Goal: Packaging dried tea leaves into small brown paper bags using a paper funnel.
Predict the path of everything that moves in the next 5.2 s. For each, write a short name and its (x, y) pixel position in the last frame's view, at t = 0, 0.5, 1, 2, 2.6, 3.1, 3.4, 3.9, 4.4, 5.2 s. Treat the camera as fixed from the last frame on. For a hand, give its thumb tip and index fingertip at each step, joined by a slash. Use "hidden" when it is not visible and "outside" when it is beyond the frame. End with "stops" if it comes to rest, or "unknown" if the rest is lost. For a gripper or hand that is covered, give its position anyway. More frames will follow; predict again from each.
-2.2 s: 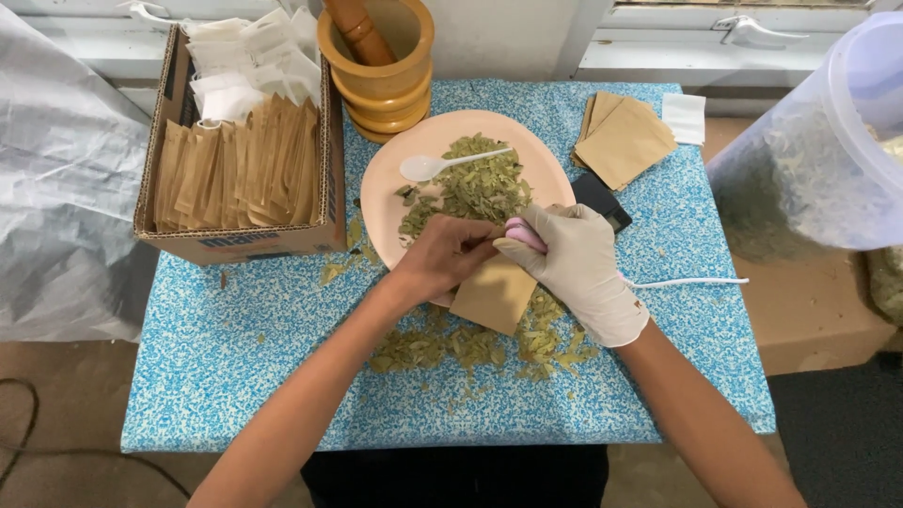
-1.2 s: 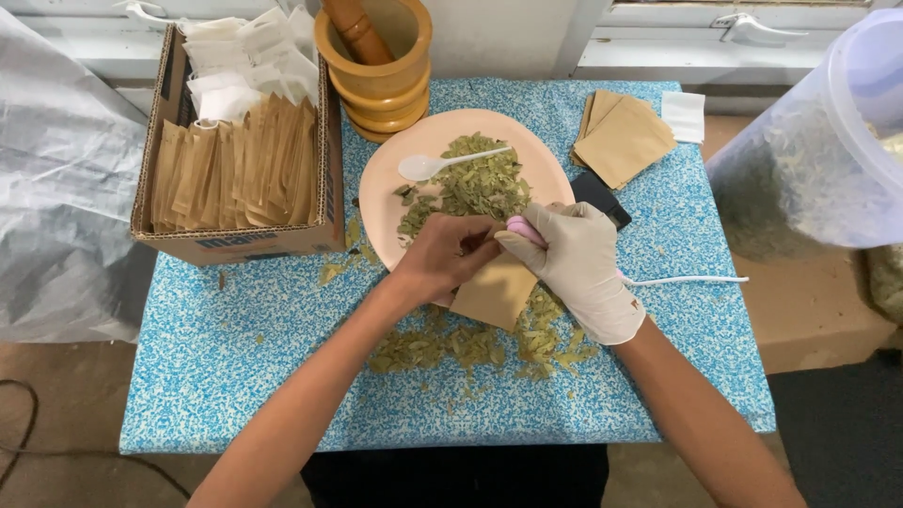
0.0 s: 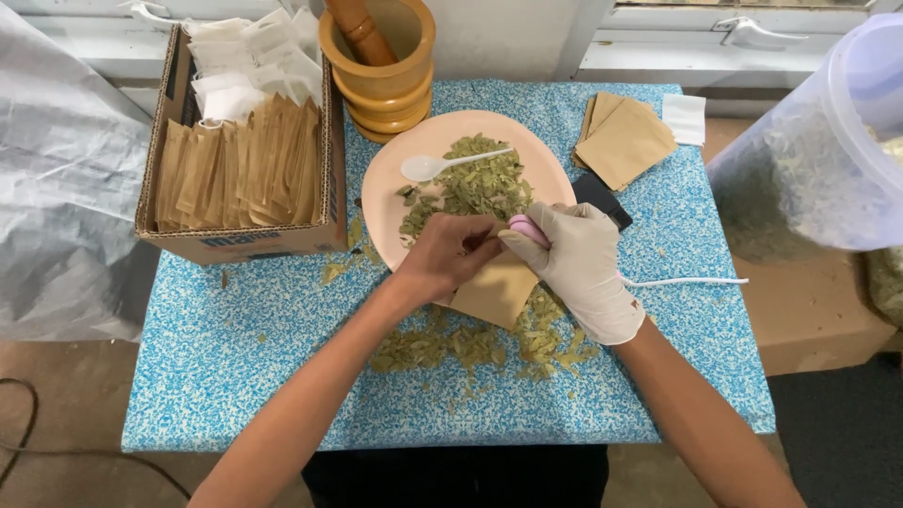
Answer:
filled brown paper bag: (497, 288) (497, 288) (493, 286) (479, 266) stops
left hand: (504, 235)/(482, 256) (503, 234)/(481, 255) (500, 233)/(484, 251) (499, 213)/(483, 222) (502, 218)/(471, 234) (497, 206)/(480, 231) (491, 203)/(488, 222) (501, 216)/(494, 215) (501, 212)/(494, 220) (493, 206)/(487, 210)

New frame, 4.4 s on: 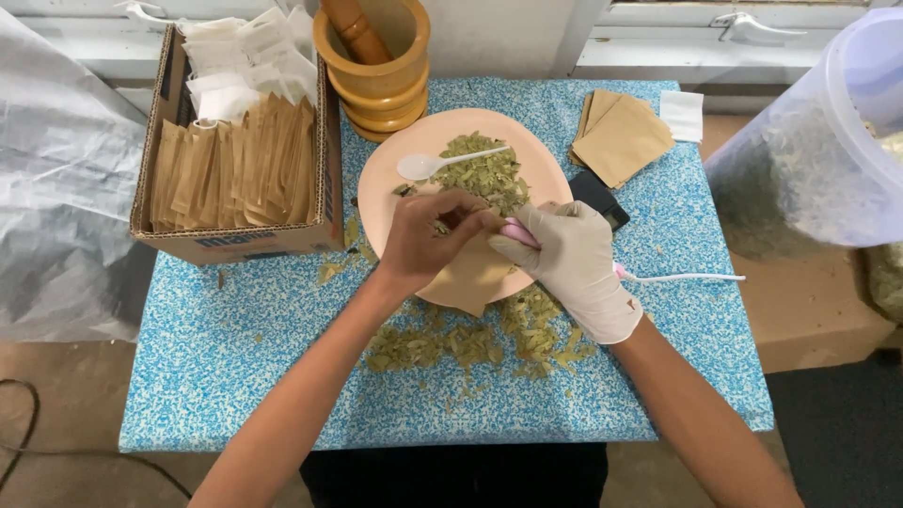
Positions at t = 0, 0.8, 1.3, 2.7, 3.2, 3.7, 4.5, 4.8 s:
filled brown paper bag: (474, 268) (474, 268) (474, 267) (475, 262) (484, 282) stops
left hand: (496, 211)/(489, 219) (488, 205)/(483, 209) (486, 209)/(483, 208) (489, 220)/(477, 234) (500, 243)/(506, 243) stops

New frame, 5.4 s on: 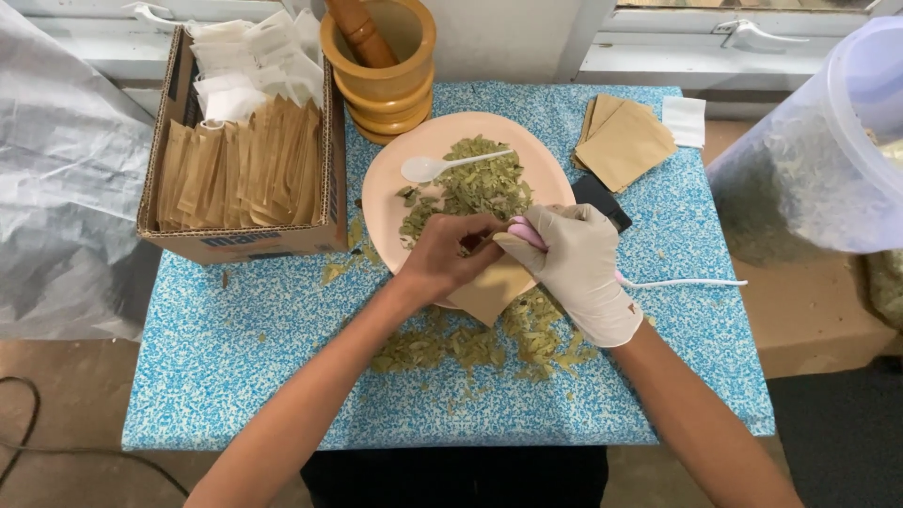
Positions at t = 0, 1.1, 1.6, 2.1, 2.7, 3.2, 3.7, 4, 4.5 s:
pink mini flat iron sealer: (529, 233) (533, 235) (598, 207) (667, 210) (673, 218) (666, 224) (672, 255) stops
filled brown paper bag: (487, 284) (475, 252) (468, 230) (464, 225) (464, 221) (466, 221) (462, 210) (441, 199) (294, 165)
left hand: (502, 241)/(513, 241) (488, 217)/(472, 231) (476, 193)/(469, 208) (460, 185)/(460, 199) (457, 184)/(459, 197) (463, 182)/(452, 208) (450, 181)/(455, 179) (418, 184)/(429, 169) (242, 194)/(221, 163)
right hand: (500, 231)/(539, 248) (507, 232)/(541, 244) (553, 188)/(599, 160) (631, 179)/(669, 188) (623, 192)/(669, 195) (636, 180)/(693, 187) (492, 226)/(506, 187) (460, 210)/(458, 193) (320, 114)/(299, 129)

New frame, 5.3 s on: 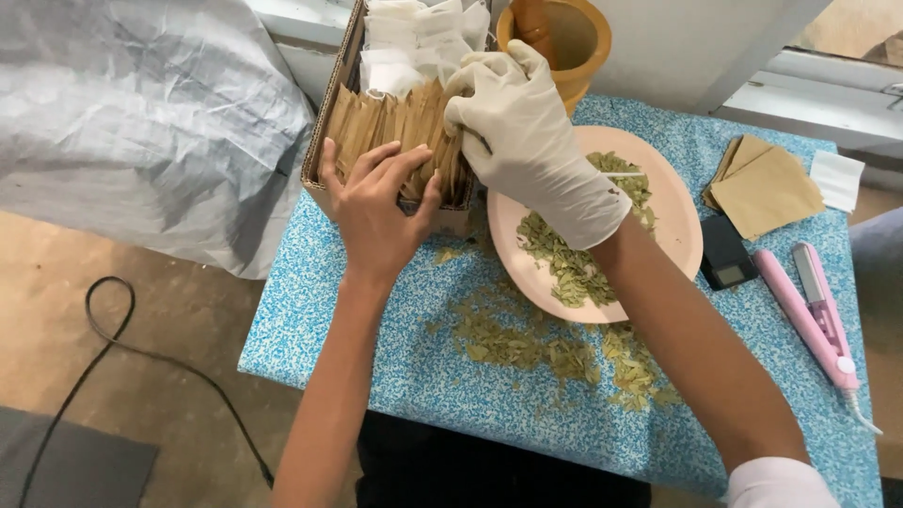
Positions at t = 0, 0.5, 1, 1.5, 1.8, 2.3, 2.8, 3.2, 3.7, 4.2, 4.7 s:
filled brown paper bag: (451, 141) (449, 144) (448, 119) (387, 125) (360, 127) (369, 127) (365, 139) (364, 138) (367, 133) (380, 137) (379, 142)
left hand: (440, 172)/(431, 155) (434, 172)/(430, 156) (427, 168)/(400, 135) (462, 185)/(427, 145) (462, 186)/(436, 176) (469, 191)/(442, 164) (463, 191)/(443, 188) (463, 191)/(439, 193) (463, 190)/(441, 169) stops
right hand: (470, 126)/(459, 130) (467, 129)/(456, 134) (474, 82)/(457, 84) (411, 81)/(389, 90) (386, 88)/(360, 89) (391, 79)/(370, 85) (386, 107)/(367, 119) (383, 109)/(362, 125) (392, 89)/(369, 108) (397, 98)/(379, 110) (407, 113)/(384, 121)

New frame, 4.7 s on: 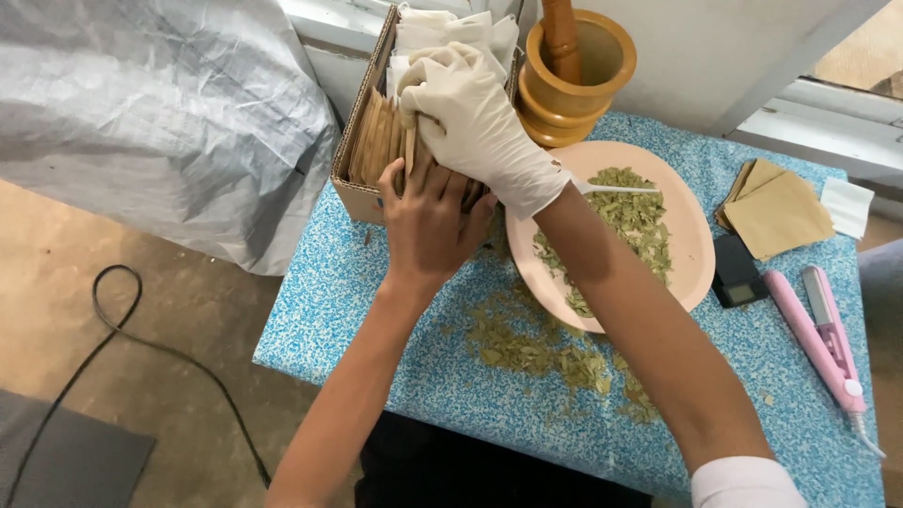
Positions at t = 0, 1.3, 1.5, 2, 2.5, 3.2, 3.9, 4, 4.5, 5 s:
left hand: (489, 192)/(468, 179) (508, 205)/(468, 175) (511, 204)/(472, 169) (505, 201)/(473, 179) (481, 200)/(459, 217) (406, 156)/(395, 114) (435, 159)/(407, 110) (443, 158)/(426, 111) (653, 261)/(667, 236) (756, 278)/(745, 238)
right hand: (439, 118)/(418, 124) (413, 95)/(394, 98) (417, 94)/(400, 96) (419, 118)/(403, 137) (392, 124)/(378, 108) (408, 167)/(388, 117) (430, 167)/(422, 97) (466, 182)/(468, 113) (795, 227)/(822, 213) (745, 229)/(777, 207)

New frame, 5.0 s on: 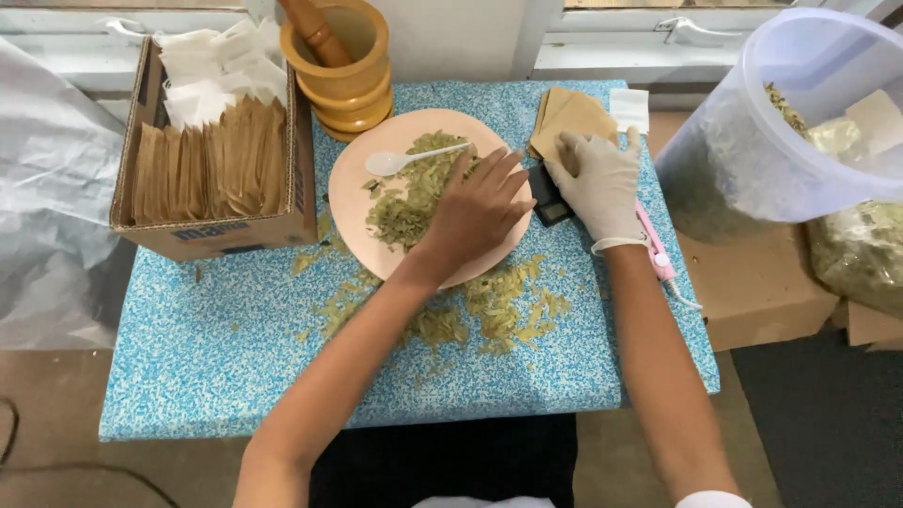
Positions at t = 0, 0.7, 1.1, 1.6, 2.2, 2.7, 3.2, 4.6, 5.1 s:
empty brown paper bag: (576, 127) (557, 135) (499, 189) (455, 206) (453, 205) (467, 194) (448, 150) (451, 224) (430, 231)
left hand: (539, 204)/(525, 173) (544, 207)/(527, 140) (492, 208)/(477, 151) (435, 211)/(440, 172) (449, 210)/(427, 170) (426, 203)/(423, 203) (409, 203)/(412, 184) (476, 242)/(434, 172) (463, 256)/(424, 164)
right hand: (548, 162)/(564, 134) (606, 149)/(602, 130) (529, 186)/(515, 184) (469, 207)/(476, 217) (482, 198)/(486, 211) (477, 199)/(521, 148) (451, 200)/(449, 197) (438, 233)/(460, 230) (436, 299)/(428, 213)

